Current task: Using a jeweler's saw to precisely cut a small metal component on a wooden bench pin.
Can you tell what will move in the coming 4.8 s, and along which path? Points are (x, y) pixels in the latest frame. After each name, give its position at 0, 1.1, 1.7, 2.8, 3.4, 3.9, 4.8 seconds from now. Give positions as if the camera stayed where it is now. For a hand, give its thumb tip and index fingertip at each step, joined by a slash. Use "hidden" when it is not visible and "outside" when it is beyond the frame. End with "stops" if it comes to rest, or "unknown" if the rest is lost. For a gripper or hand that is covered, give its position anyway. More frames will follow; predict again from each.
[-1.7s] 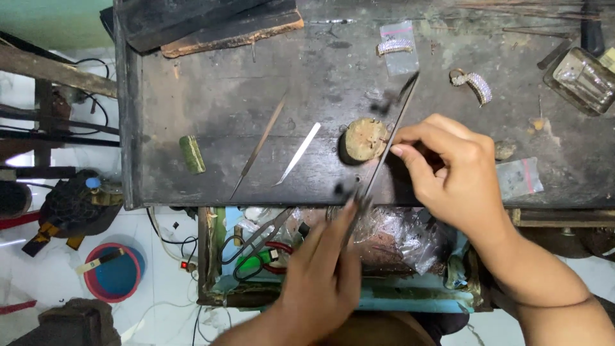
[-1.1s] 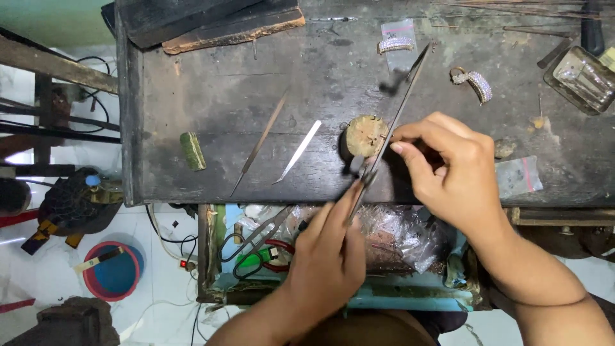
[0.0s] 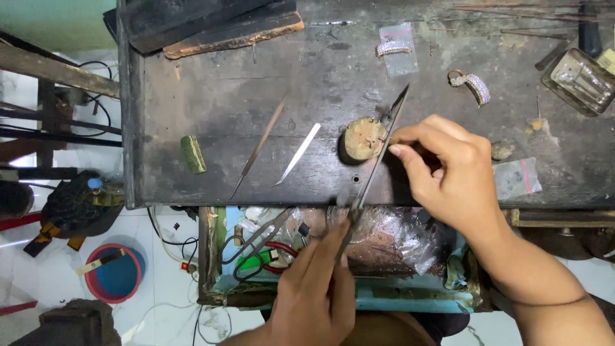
jeweler's saw: (375, 168) (391, 137) (384, 156) (299, 174) (291, 170) (321, 176) (292, 171)
thin metal wire piece: (385, 141) (384, 141) (386, 142) (399, 137) (366, 226) (511, 157) hidden
small brownish wax lump: (502, 150) (502, 150) (502, 150) (502, 150) (502, 150) (496, 153) (469, 153)
left hand: (346, 262)/(346, 220) (346, 224)/(356, 186) (345, 239)/(354, 199) (300, 240)/(301, 216) (302, 242)/(301, 221) (315, 260)/(321, 232) (304, 254)/(305, 222)
right hand: (396, 142)/(395, 147) (397, 141)/(395, 147) (397, 141)/(395, 146) (390, 139)/(391, 137) (358, 230)/(355, 224) (494, 157)/(509, 148) (468, 157)/(481, 147)

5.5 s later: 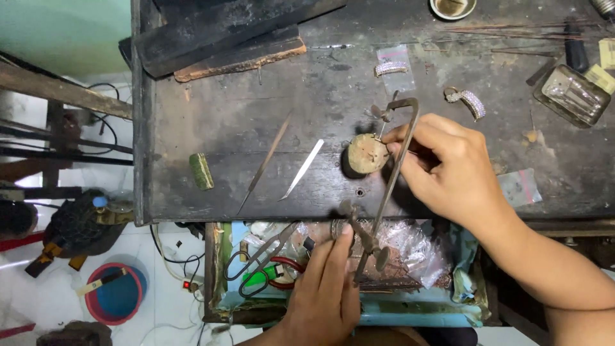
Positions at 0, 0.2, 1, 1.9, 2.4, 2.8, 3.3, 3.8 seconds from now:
jeweler's saw: (390, 187) (383, 186) (383, 178) (382, 167) (379, 179) (389, 157) (373, 185) (372, 193)
thin metal wire piece: (382, 142) (382, 142) (380, 141) (386, 154) stops
left hand: (346, 269)/(348, 233) (348, 266)/(348, 227) (348, 263)/(348, 220) (351, 246)/(355, 208) (349, 260)/(349, 220) (356, 240)/(359, 203) (347, 267)/(346, 227) (348, 275)/(345, 235)
right hand: (395, 144)/(400, 153) (401, 145)/(398, 146) (401, 143)/(398, 150) (397, 157)/(393, 159) stops

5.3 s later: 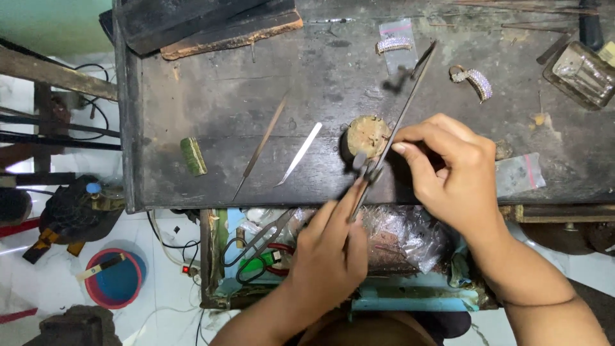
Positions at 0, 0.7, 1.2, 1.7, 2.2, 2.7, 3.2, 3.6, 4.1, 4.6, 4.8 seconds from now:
jeweler's saw: (394, 133) (392, 139) (382, 158) (317, 166) (295, 167) (297, 165) (308, 166) (391, 181) (382, 173) (385, 166) (377, 176)
thin metal wire piece: (387, 140) (388, 139) (387, 140) (396, 128) (364, 131) (360, 222) (385, 186) (392, 127) (385, 125) stops
left hand: (353, 223)/(362, 182) (348, 224)/(358, 185) (338, 239)/(351, 202) (317, 240)/(315, 218) (308, 239)/(304, 213) (310, 237)/(305, 212) (315, 241)/(309, 216) (346, 261)/(353, 222) (349, 256)/(351, 214) (349, 251)/(352, 207) (342, 265)/(344, 224)
right hand: (399, 138)/(396, 144) (400, 139)/(396, 147) (398, 139)/(397, 144) (408, 129)/(407, 128) (366, 132)/(380, 138) (363, 225)/(363, 224) (397, 188)/(390, 185) (404, 126)/(412, 141) (407, 127)/(397, 130) stops

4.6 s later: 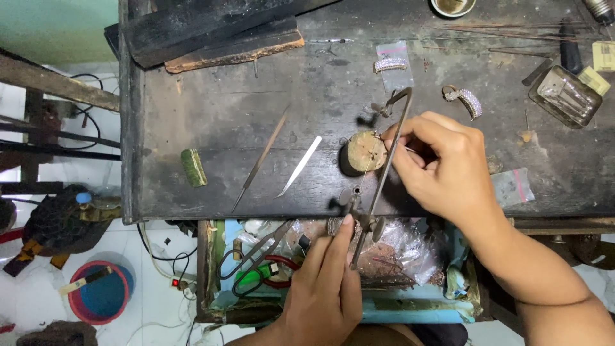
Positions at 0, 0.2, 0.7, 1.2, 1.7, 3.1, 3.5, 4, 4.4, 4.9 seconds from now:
jeweler's saw: (382, 179) (375, 189) (388, 152) (387, 154) (368, 183) (383, 159) (380, 165) (391, 150) (389, 153) (388, 146)
thin metal wire piece: (383, 139) (383, 139) (385, 154) stops
left hand: (347, 262)/(351, 219) (341, 276)/(343, 235) (354, 238)/(358, 200) (353, 232)/(358, 196) (344, 264)/(345, 223) (356, 238)/(358, 203) (354, 245)/(358, 212) (356, 231)/(362, 194) (354, 235)/(362, 198) (353, 228)/(360, 190)
right hand: (402, 141)/(390, 143) (401, 140)/(392, 145) (398, 157)/(394, 157) stops

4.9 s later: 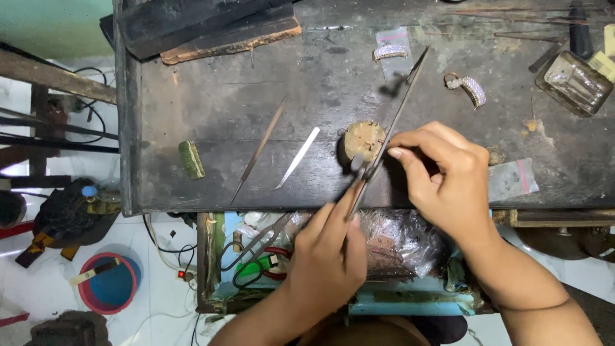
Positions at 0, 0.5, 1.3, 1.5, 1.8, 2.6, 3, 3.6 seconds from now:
jeweler's saw: (388, 136) (378, 156) (373, 165) (366, 173) (357, 168) (357, 171) (354, 176) (375, 185)
thin metal wire piece: (382, 145) (383, 145) (385, 145) (391, 141) (398, 141) (374, 160) (385, 178) (388, 180)
left hand: (352, 221)/(359, 182) (347, 241)/(352, 205) (340, 246)/(344, 210) (335, 245)/(339, 212) (334, 239)/(343, 222) (335, 240)/(344, 224) (330, 248)/(337, 234) (336, 256)/(340, 232)
right hand: (396, 145)/(392, 149) (397, 145)/(392, 149) (395, 144)/(393, 149) (405, 143)/(402, 147) (414, 146)/(409, 148) (375, 159)/(374, 162) (385, 183)/(390, 183) (381, 186)/(399, 187)

